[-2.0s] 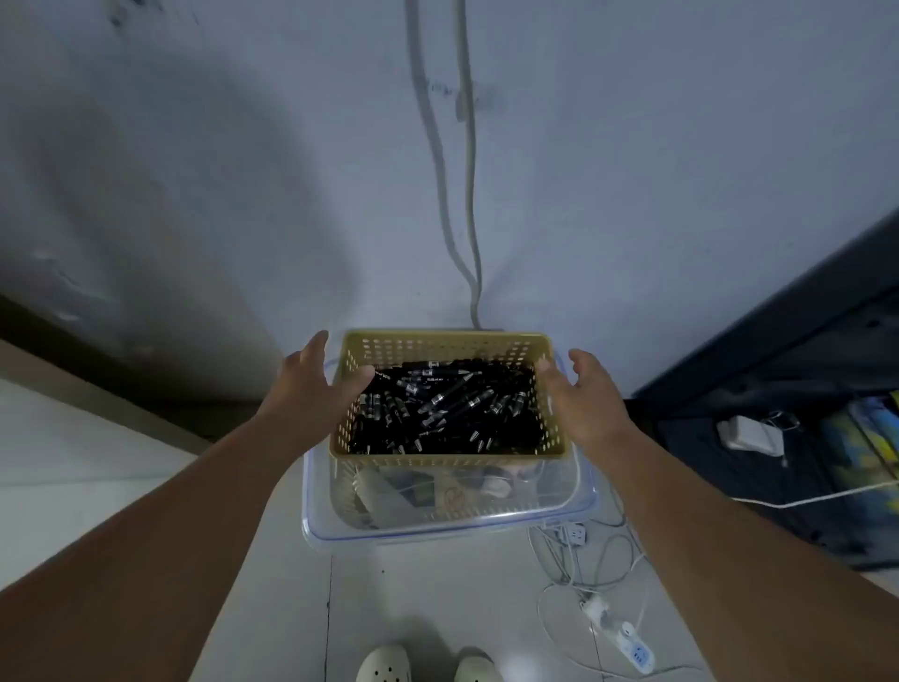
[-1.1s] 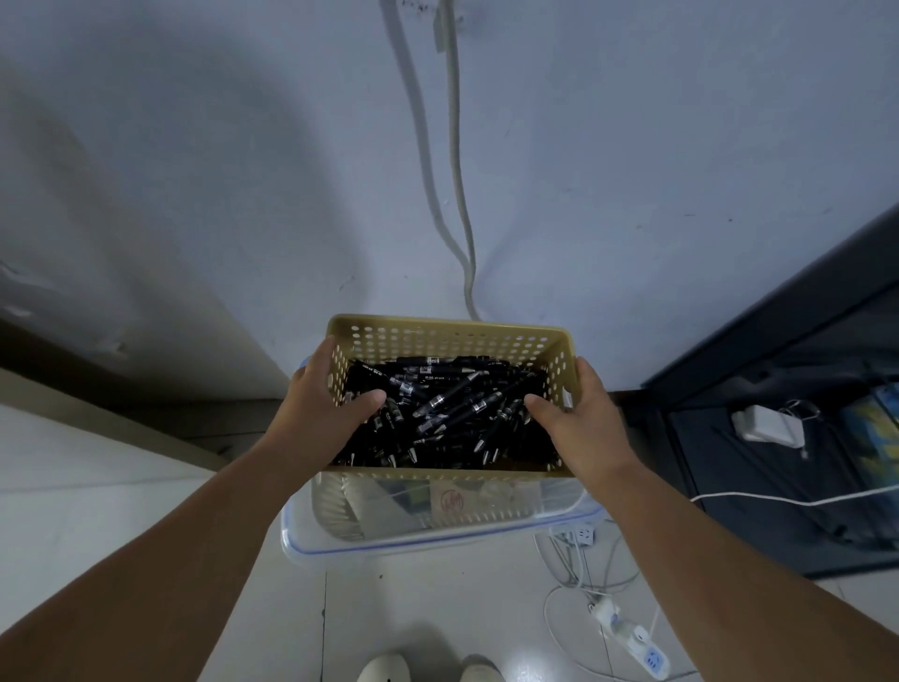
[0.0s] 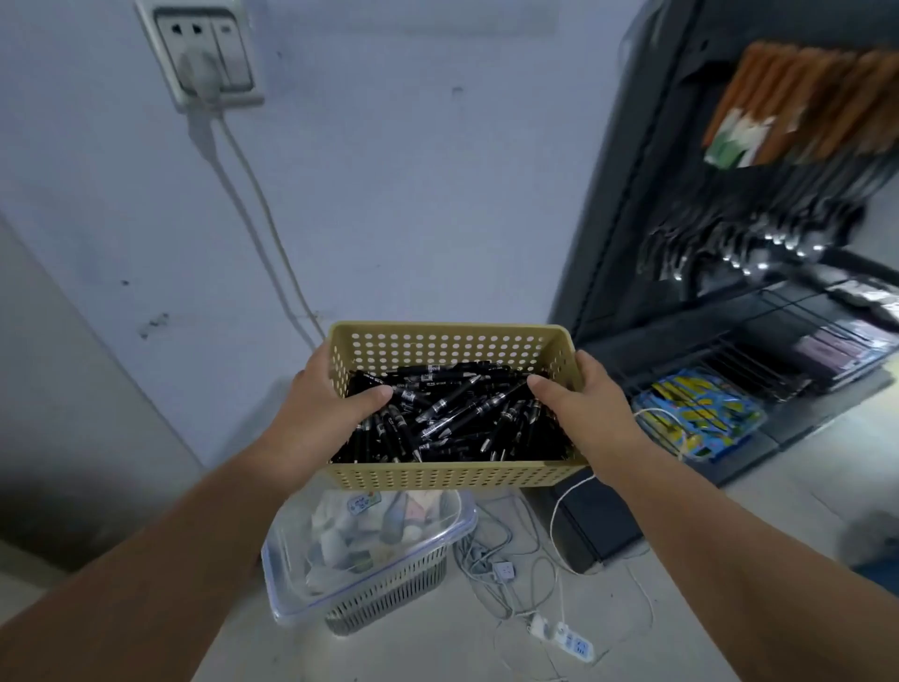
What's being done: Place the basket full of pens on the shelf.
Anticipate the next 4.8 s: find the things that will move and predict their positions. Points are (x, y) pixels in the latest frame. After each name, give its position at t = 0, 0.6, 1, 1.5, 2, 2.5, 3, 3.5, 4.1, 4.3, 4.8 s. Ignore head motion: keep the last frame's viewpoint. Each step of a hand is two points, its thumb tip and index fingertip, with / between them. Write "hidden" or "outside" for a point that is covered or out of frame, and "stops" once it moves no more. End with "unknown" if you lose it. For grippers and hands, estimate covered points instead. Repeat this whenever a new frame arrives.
yellow perforated basket of pens: (452, 405) (734, 523) outside outside outside outside outside outside outside outside outside
left hand: (390, 383)/(350, 335) (649, 449)/(606, 370) outside outside outside outside outside outside outside outside outside
right hand: (530, 375)/(543, 359) (868, 510)/(886, 502) outside outside outside outside outside outside outside outside outside

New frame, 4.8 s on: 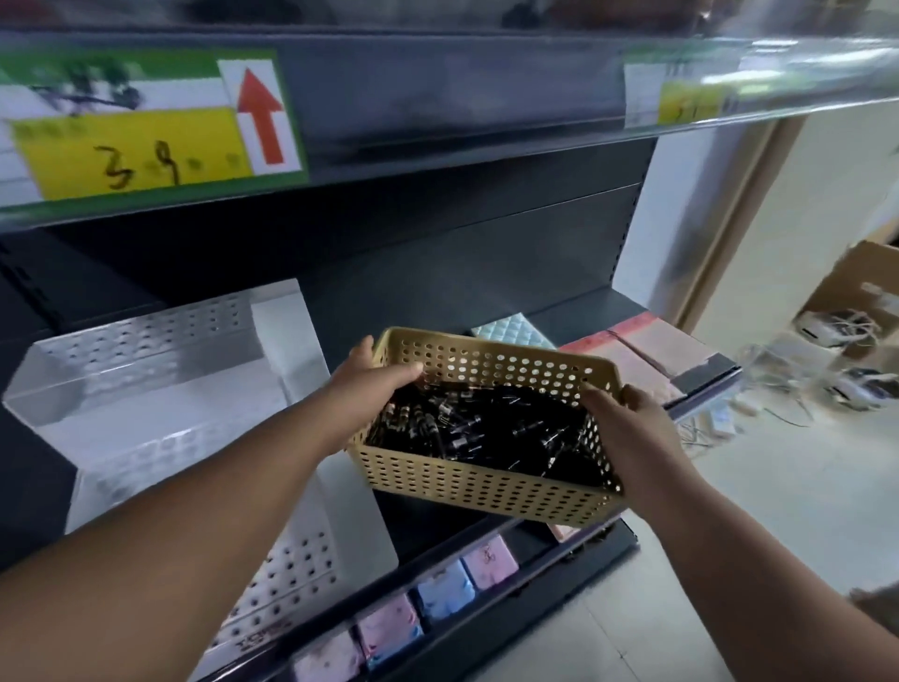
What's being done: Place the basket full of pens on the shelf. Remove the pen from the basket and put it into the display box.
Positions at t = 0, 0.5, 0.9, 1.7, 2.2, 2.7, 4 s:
yellow perforated basket of pens: (489, 426) (464, 423) (450, 425) (403, 425) (396, 443) (384, 496) (365, 595)
left hand: (420, 358)/(370, 330) (404, 350)/(373, 321) (395, 349)/(372, 319) (495, 499)/(465, 486) (407, 503)/(435, 505) (383, 510)/(431, 492) (233, 619)/(263, 566)
right hand: (582, 382)/(584, 394) (547, 402)/(551, 399) (521, 407)/(523, 404) (514, 422)/(513, 425) (517, 433)/(499, 420) (508, 447)/(501, 458) (370, 535)/(385, 553)

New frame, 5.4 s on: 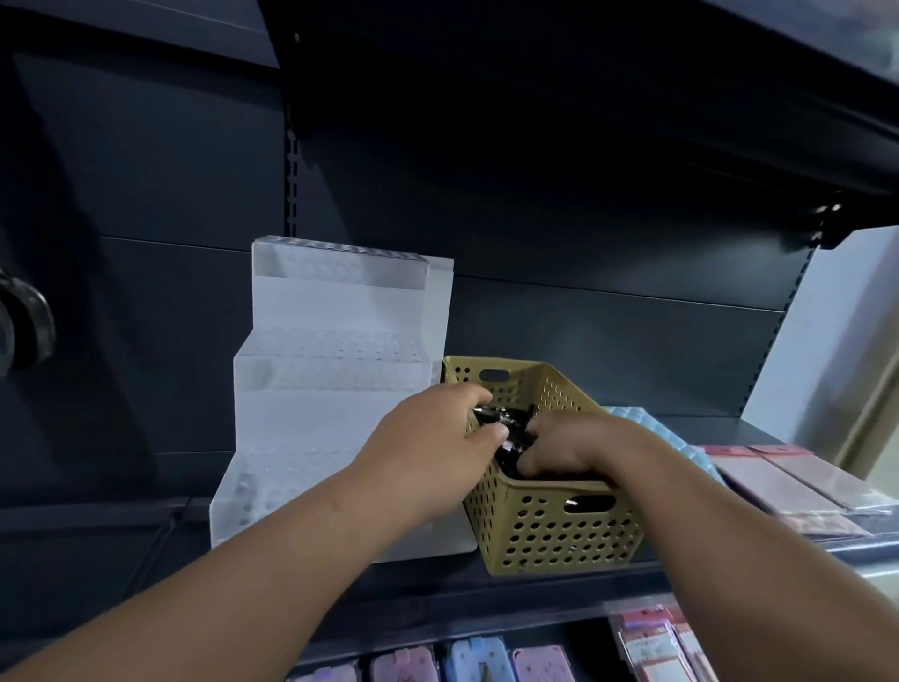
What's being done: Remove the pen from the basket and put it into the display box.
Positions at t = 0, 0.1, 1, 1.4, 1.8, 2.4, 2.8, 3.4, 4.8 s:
small bunch of black pens: (506, 426) (516, 423) (437, 375) (343, 431) (219, 396) (186, 322) (187, 325) (193, 335) (207, 317)
black click pen: hidden hidden hidden (372, 473) (367, 438) (319, 252) (272, 248) (267, 295) (240, 301)
left hand: (503, 414)/(498, 380) (503, 412)/(496, 382) (455, 369)/(461, 395) (356, 431)/(384, 455) (245, 405)/(252, 427) (201, 333)/(216, 349) (202, 337)/(214, 351) (206, 342)/(218, 357) (228, 316)/(238, 323)
right hand: (517, 472)/(521, 461) (527, 454)/(525, 444) (414, 311)/(410, 318) (346, 370)/(323, 387) (385, 337)/(368, 374) (320, 234)/(316, 221) (279, 226)/(265, 216) (259, 281)/(276, 280) (266, 295)/(232, 267)

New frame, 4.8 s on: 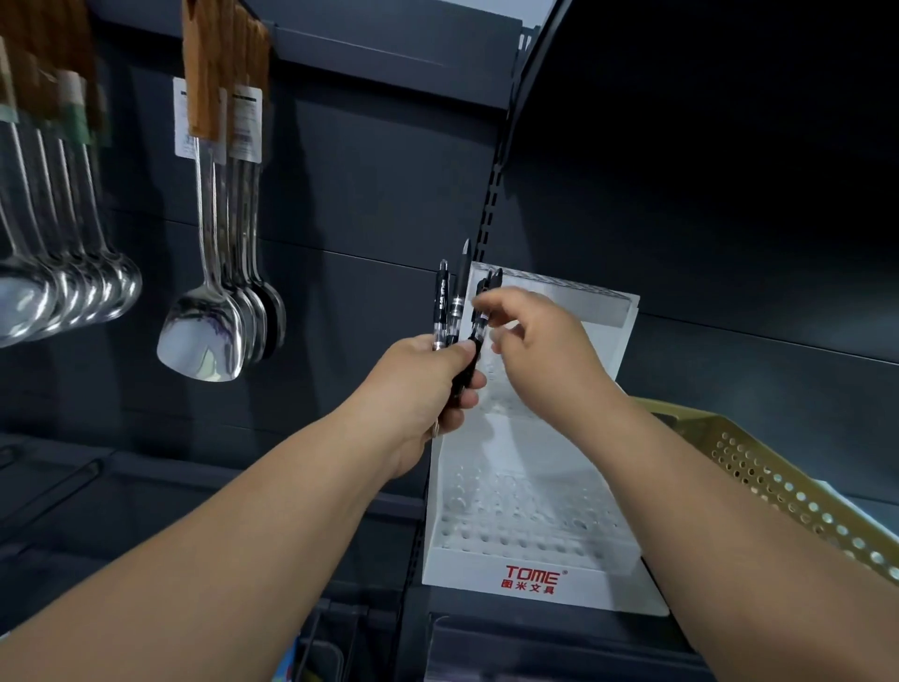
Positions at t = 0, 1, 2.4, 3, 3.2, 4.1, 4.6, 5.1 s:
small bunch of black pens: (454, 340) (435, 339) (457, 350) hidden hidden hidden hidden hidden
black click pen: (478, 330) (515, 296) (493, 331) stops
black click pen: hidden hidden (474, 326) (561, 272) (556, 266) (509, 335) stops
black click pen: hidden (427, 339) (448, 353) (446, 356) (451, 354) (453, 364) (477, 366) (564, 313)
left hand: (471, 341)/(480, 349) (450, 348)/(464, 358) (471, 363)/(487, 382) (440, 359)/(464, 364) (447, 354)/(468, 357) (449, 362)/(469, 370) (475, 359)/(496, 366) (471, 370)/(482, 384)
right hand: (496, 323)/(470, 294) (502, 303)/(511, 302) (484, 352)/(465, 330) (549, 286)/(554, 295) (540, 276)/(541, 282) (496, 344)/(517, 353) (481, 343)/(475, 347) (556, 296)/(552, 302)

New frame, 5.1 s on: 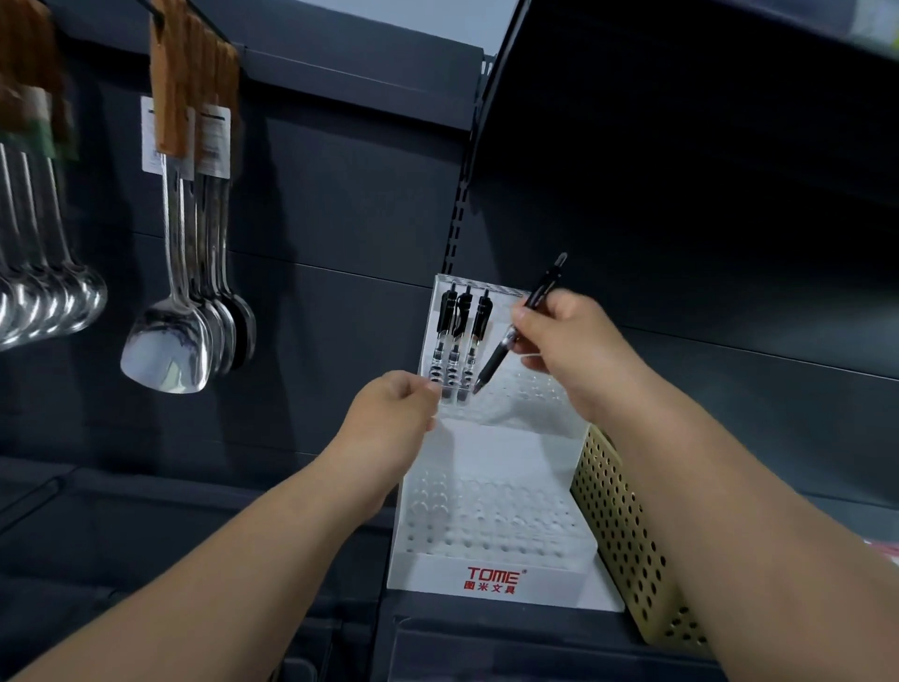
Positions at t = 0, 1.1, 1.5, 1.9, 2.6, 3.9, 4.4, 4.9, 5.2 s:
black click pen: (520, 323) (489, 348) stops
large bunch of black pens: hidden hidden hidden hidden hidden (734, 461) (746, 415) (682, 408) (613, 398)
left hand: (433, 378)/(443, 392) (448, 412)/(436, 345) (462, 418)/(449, 351) (601, 470)/(579, 402) (727, 525)/(664, 485) (772, 500)/(695, 497) (742, 401)/(708, 425) (678, 385)/(686, 390) (597, 351)/(614, 365)
right hand: (513, 308)/(508, 313) (480, 340)/(498, 346) (538, 326)/(551, 314) (658, 433)/(668, 441) (678, 532)/(681, 530) (714, 460)/(705, 460) (724, 409)/(713, 406) (672, 396)/(656, 387) (621, 419)/(598, 409)

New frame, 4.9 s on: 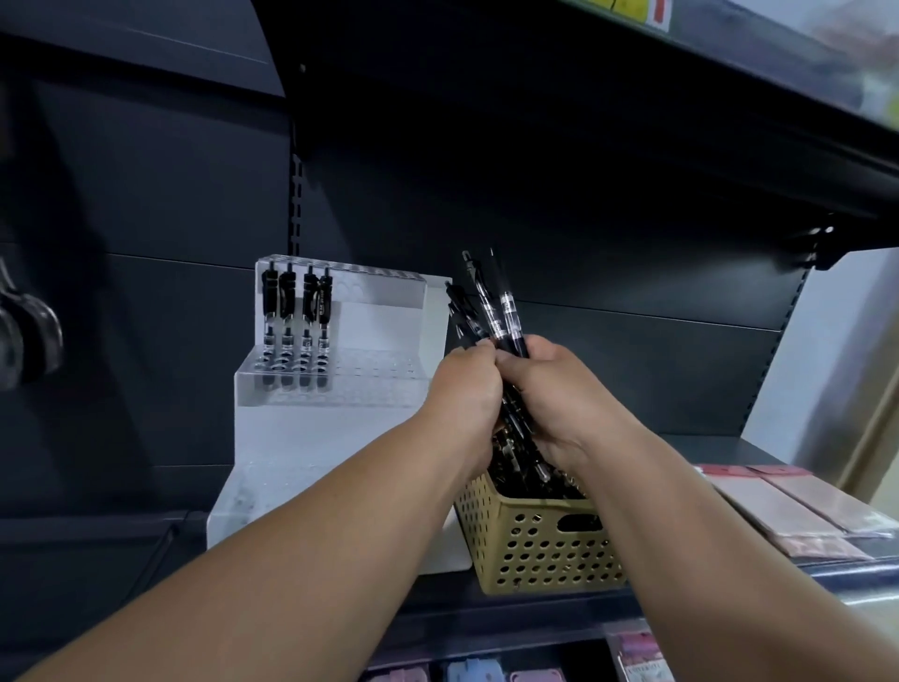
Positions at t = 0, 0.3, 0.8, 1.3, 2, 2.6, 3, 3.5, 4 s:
large bunch of black pens: (499, 366) (423, 363) (287, 385) (245, 396) (232, 400) (247, 397) (252, 397) (264, 389) (257, 396)
black click pen: hidden hidden (325, 360) (347, 289) (341, 285) (321, 313) (322, 324) (282, 311) (282, 311)
black click pen: hidden hidden hidden hidden hidden hidden hidden (286, 358) (378, 269)
left hand: (491, 344)/(506, 348) (402, 318)/(428, 330) (294, 366)/(300, 350) (255, 364)/(260, 357) (251, 367)/(255, 362) (272, 360)/(276, 354) (279, 361)/(279, 354) (292, 350)/(295, 337) (277, 350)/(286, 342)
right hand: (487, 356)/(474, 349) (431, 383)/(410, 376) (339, 398)/(328, 388) (371, 312)/(370, 281) (358, 261)/(370, 280) (330, 296)/(356, 294) (331, 324)/(355, 329) (281, 320)/(289, 320) (388, 250)/(378, 253)

